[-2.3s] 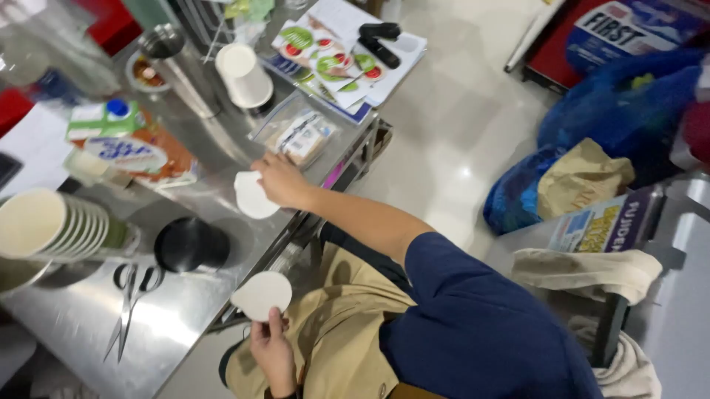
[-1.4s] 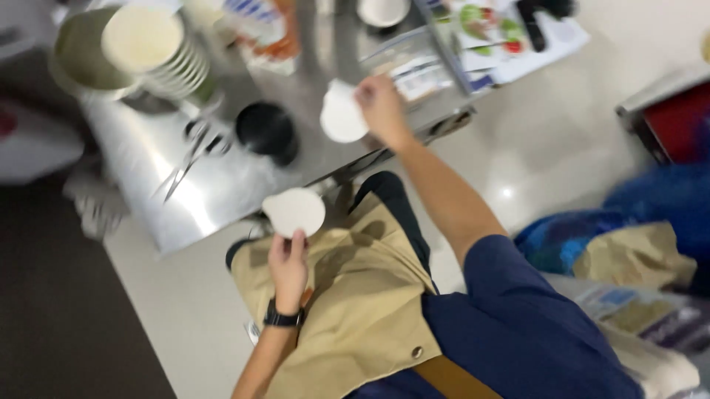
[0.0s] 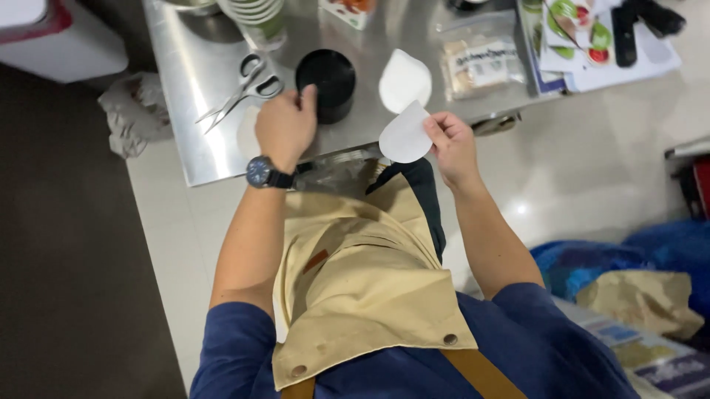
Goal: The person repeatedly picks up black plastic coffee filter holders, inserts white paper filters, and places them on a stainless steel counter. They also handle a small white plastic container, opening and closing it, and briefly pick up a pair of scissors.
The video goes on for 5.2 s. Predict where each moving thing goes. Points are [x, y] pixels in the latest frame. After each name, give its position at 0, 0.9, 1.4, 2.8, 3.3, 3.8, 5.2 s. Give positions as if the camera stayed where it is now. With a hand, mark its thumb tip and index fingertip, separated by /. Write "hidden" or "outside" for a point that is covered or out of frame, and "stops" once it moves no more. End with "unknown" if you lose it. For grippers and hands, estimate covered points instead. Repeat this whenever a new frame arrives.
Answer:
white teardrop parchment liner: [406, 134] [372, 168] [430, 178] [347, 224] [356, 223] [353, 224] [318, 204]
black round lid with green label: [326, 78] [362, 176] [341, 189] [341, 195] [342, 200] [339, 200] [319, 206]
black round lid with green label: hidden hidden [336, 185] [339, 192] [340, 196] [336, 196] [342, 108]
left hand: [314, 88]/[303, 112] [340, 171]/[325, 171] [318, 201]/[325, 197] [317, 189]/[330, 186] [320, 206]/[336, 193] [318, 214]/[335, 195] [294, 208]/[301, 197]
right hand: [426, 119]/[423, 125] [385, 148]/[388, 147] [451, 150]/[451, 150] [358, 193]/[354, 194] [364, 205]/[356, 200] [362, 214]/[359, 220] [381, 117]/[369, 113]

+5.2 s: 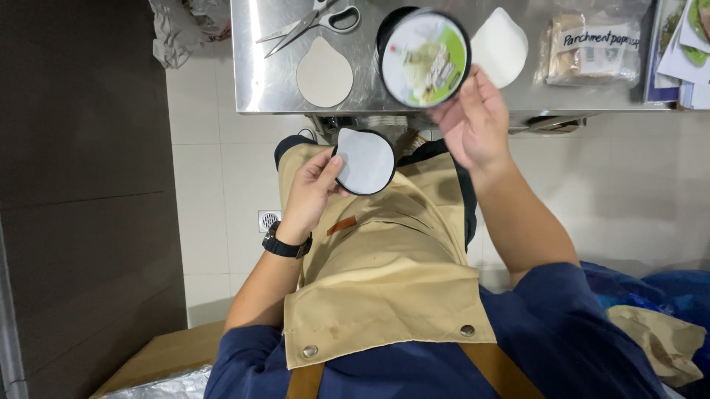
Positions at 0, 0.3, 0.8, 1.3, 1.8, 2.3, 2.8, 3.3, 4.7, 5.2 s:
white teardrop parchment liner: [364, 161] [367, 161] [360, 129] [403, 114] [464, 88] [440, 124] [414, 163] [448, 224] hidden [390, 67]
black round lid with green label: [364, 163] [367, 163] [376, 159] [408, 150] [456, 127] [420, 117] [414, 166] [427, 200] [386, 76] [390, 71]
black round lid with green label: [425, 59] [420, 101] [381, 155] [406, 148] [453, 125] [416, 115] [412, 161] [443, 204] [386, 72] [378, 145]
left hand: [340, 159]/[348, 148] [339, 158]/[346, 147] [346, 152]/[355, 140] [378, 139]/[386, 129] [406, 75]/[380, 59] [376, 92]/[408, 99] [401, 180]/[425, 130] [433, 256]/[456, 171] [363, 158]/[356, 140] [362, 143]/[357, 127]
right hand: [466, 80]/[452, 72] [445, 133]/[454, 127] [386, 185]/[392, 182] [394, 181]/[415, 162] [432, 153]/[457, 141] [399, 143]/[424, 131] [392, 184]/[404, 179] [431, 201]/[454, 191] [367, 105]/[388, 64] [383, 176]/[389, 109]

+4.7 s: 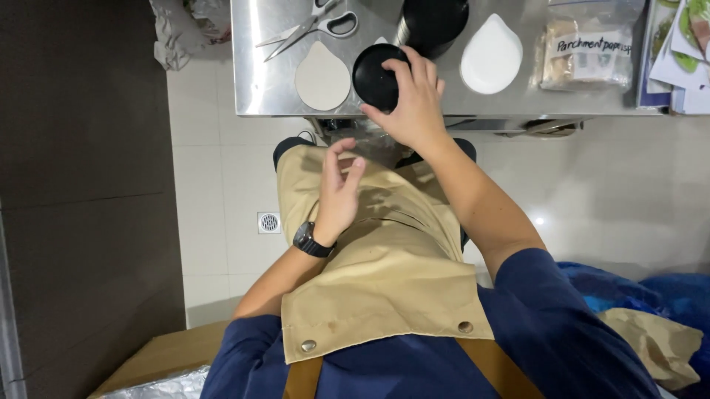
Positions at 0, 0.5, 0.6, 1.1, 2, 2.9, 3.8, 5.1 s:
black round lid with green label: [383, 75] [376, 144] [385, 152] [392, 165] [396, 156] [403, 185] [394, 115] [402, 75]
white teardrop parchment liner: [490, 57] [490, 57] [490, 57] [487, 55] [393, 155] [413, 210] [393, 110] [414, 71]
left hand: [360, 160]/[353, 142] [358, 145]/[354, 129] [363, 148]/[364, 140] [367, 161]/[372, 153] [375, 169]/[367, 151] [372, 185]/[382, 187] [370, 115]/[361, 101] [364, 77]/[354, 55]
right hand: [364, 108]/[384, 68] [379, 178]/[384, 112] [446, 98]/[478, 59] [474, 84]/[471, 87] [396, 206]/[397, 187] [417, 202]/[411, 211] [373, 154]/[392, 107] [464, 93]/[478, 68]

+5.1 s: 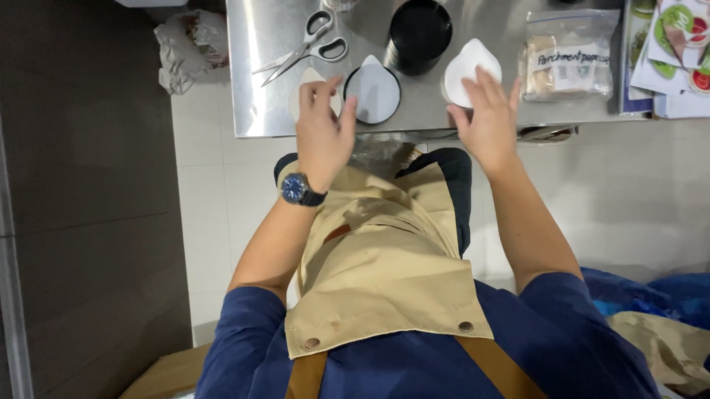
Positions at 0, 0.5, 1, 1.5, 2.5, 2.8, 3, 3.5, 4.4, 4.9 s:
black round lid with green label: [420, 30] [420, 30] [405, 17] [399, 126] [392, 163] [393, 172] [392, 174] [382, 121] [372, 92] [379, 96]
white teardrop parchment liner: [473, 74] [475, 73] [519, 52] [536, 61] [398, 191] [399, 202] [400, 201] [383, 121] [373, 91] [384, 97]
left hand: [351, 98]/[341, 77] [400, 34]/[386, 36] [381, 17]/[379, 25] [356, 141]/[354, 157] [367, 167]/[381, 171] [370, 176]/[382, 182] [365, 175]/[379, 180] [360, 116]/[358, 93] [349, 81]/[348, 65] [364, 78]/[358, 59]
right hand: [451, 106]/[462, 82] [480, 90]/[478, 91] [537, 63]/[537, 65] [557, 89]/[558, 88] [408, 189]/[409, 185] [405, 197]/[399, 204] [401, 195]/[399, 199] [377, 153]/[391, 117] [375, 126]/[376, 77] [446, 104]/[463, 70]

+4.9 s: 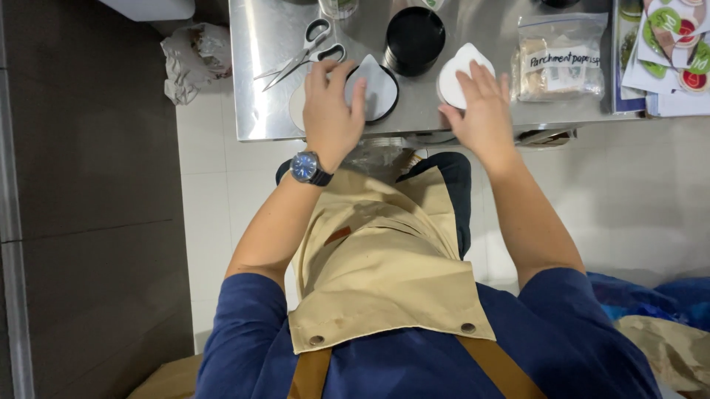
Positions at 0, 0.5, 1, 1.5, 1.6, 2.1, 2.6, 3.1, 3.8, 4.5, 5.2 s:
black round lid with green label: [416, 35] [415, 37] [420, 36] [409, 78] [409, 82] [412, 115] [407, 121] [409, 128] [414, 118] [423, 141] [377, 98]
white teardrop parchment liner: [465, 75] [470, 76] [513, 38] [407, 69] [407, 73] [420, 151] hidden hidden [414, 124] [427, 169] [376, 95]
left hand: [361, 80]/[354, 63] [397, 29]/[376, 31] [385, 26]/outside [382, 69]/[388, 60] [382, 81]/[387, 62] [375, 112]/[396, 115] [377, 133]/[400, 125] [386, 132]/[399, 125] [389, 125]/[398, 110] [388, 150]/[397, 153] [345, 80]/[352, 72]
right hand: [442, 106]/[457, 72] [469, 89]/[467, 85] [529, 53]/[530, 46] [408, 105]/[404, 101] [410, 115]/[407, 102] [426, 139]/[428, 142] [414, 140]/[412, 145] [418, 136]/[413, 137] [418, 125]/[426, 116] [444, 140]/[433, 146] [371, 134]/[382, 94]

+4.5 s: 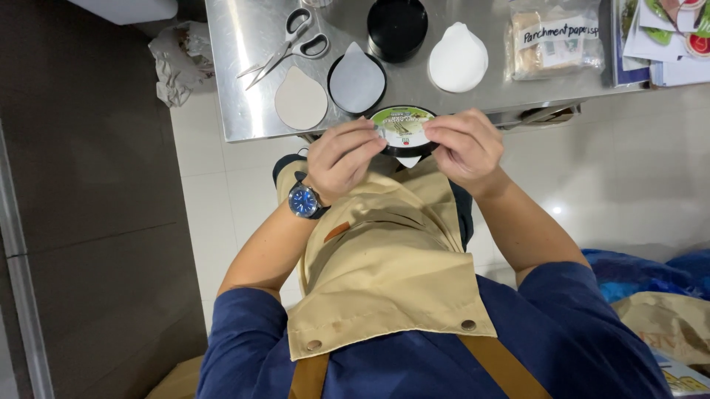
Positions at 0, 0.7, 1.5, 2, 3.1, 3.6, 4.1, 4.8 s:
black round lid with green label: [403, 131] [358, 88] [360, 79] stops
white teardrop parchment liner: [408, 161] [357, 85] [358, 76] stops
black round lid with green label: [397, 23] [397, 23] [397, 23] [397, 23] outside [410, 63] [408, 63] [405, 127]
white teardrop parchment liner: [457, 59] [457, 59] [457, 59] [457, 59] [464, 58] [473, 18] [404, 53] [399, 174]
left hand: [376, 140]/[386, 142] [332, 69]/[338, 60] [331, 64]/[336, 52] [332, 53]/[317, 28] outside [391, 49]/[387, 57] [390, 66]/[389, 52] [371, 124]/[396, 121]
right hand: [435, 126]/[423, 133] [362, 124]/[370, 81] [365, 115]/[366, 64] [379, 98]/[386, 54] [469, 59]/[473, 60] [512, 14]/[509, 14] [431, 71]/[443, 81] [443, 140]/[441, 142]

